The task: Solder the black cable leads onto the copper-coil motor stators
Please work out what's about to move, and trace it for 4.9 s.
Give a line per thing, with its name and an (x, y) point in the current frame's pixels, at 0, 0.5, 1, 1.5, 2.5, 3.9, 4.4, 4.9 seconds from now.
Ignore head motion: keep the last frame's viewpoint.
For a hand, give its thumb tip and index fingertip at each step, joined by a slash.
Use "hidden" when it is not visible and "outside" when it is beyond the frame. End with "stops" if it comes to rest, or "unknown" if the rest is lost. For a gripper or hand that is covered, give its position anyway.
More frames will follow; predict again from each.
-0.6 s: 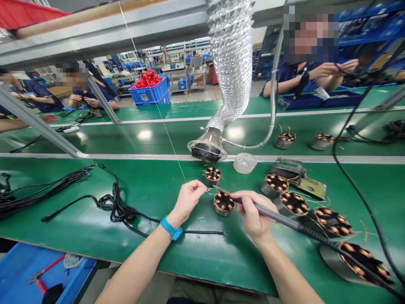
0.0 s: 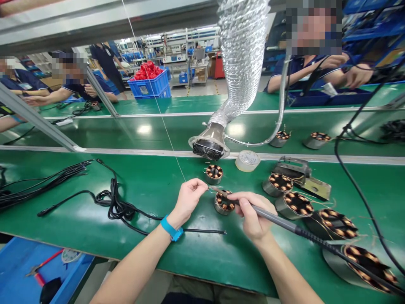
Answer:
soldering iron: (259, 211) (262, 211) (263, 210) (261, 212) (263, 211) (226, 206) (264, 219) (258, 215)
solder wire: (177, 159) (178, 159) (178, 159) (178, 159) (179, 160) (175, 164) stops
left hand: (207, 187)/(207, 190) (208, 186)/(207, 191) (208, 186)/(207, 191) (208, 186)/(207, 191) (208, 186)/(207, 192) (212, 188)/(209, 195) stops
right hand: (241, 197)/(229, 199) (247, 197)/(232, 197) (247, 196)/(233, 196) (243, 199)/(230, 199) (247, 199)/(234, 198) (217, 194)/(208, 188) (250, 206)/(237, 209) (242, 201)/(231, 207)

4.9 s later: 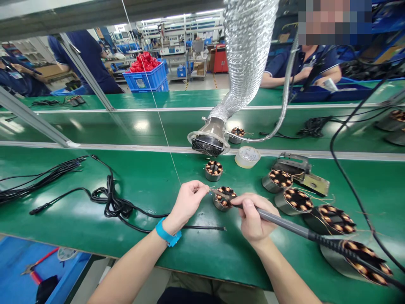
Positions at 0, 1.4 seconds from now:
soldering iron: (261, 213) (229, 200)
right hand: (244, 199)/(232, 204) (220, 191)/(213, 181)

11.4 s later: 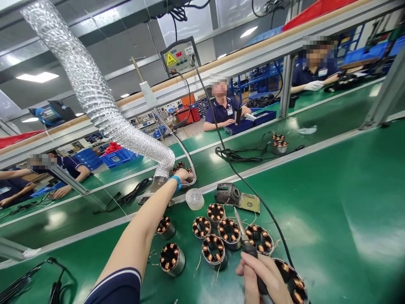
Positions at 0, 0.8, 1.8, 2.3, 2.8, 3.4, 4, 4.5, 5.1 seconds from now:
soldering iron: hidden (244, 272) hidden outside outside (168, 254) (164, 262) (163, 263) (160, 263)
solder wire: (116, 203) (116, 203) (116, 203) (116, 203) (124, 211) (136, 238) (117, 228) (120, 224) (116, 229)
copper-coil motor stator: (172, 258) (172, 258) (172, 258) (172, 258) (172, 258) (169, 253) (163, 257) (162, 257) (157, 258)
pair of copper-coil stators: (183, 171) (176, 170) outside (229, 253) (209, 241) stops
black power cable: (56, 293) (56, 293) (56, 293) (56, 293) (56, 293) (56, 293) outside outside outside

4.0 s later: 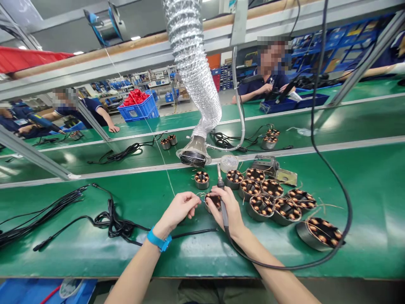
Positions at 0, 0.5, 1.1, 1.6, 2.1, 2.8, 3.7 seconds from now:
soldering iron: (223, 205) (220, 206) (219, 205) (222, 203) (217, 190) (212, 195) (225, 208)
solder wire: (168, 173) (170, 171) (168, 174) (167, 174) (148, 166) (153, 180) (153, 180)
copper-coil motor stator: (213, 203) (212, 202) (211, 202) (210, 202) (187, 197) (175, 189) (179, 178)
copper-coil motor stator: (202, 180) (202, 180) (202, 180) (202, 180) (201, 179) (205, 189) (213, 200)
left hand: (202, 196)/(200, 205) (205, 196)/(202, 199) (204, 199)/(201, 203) (201, 195)/(204, 203) (175, 179)/(177, 186) (178, 200)/(178, 190) (211, 234)/(208, 234)
right hand: (210, 199)/(211, 191) (209, 201)/(208, 193) (210, 201)/(207, 194) (213, 197)/(210, 191) (211, 185)/(206, 180) (206, 194)/(201, 189) (210, 209)/(213, 196)

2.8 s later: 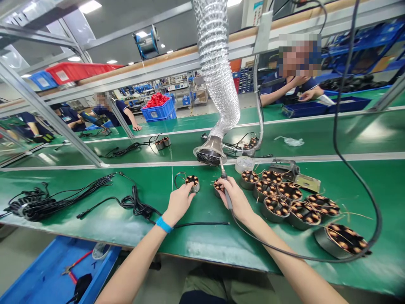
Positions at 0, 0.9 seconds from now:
soldering iron: (227, 191) (239, 204)
copper-coil motor stator: (192, 183) (196, 173)
copper-coil motor stator: (220, 187) (226, 198)
black power cable: (176, 225) (166, 223)
left hand: (193, 194)/(194, 184) (224, 227)/(221, 227)
right hand: (221, 190)/(216, 185) (224, 203)/(228, 192)

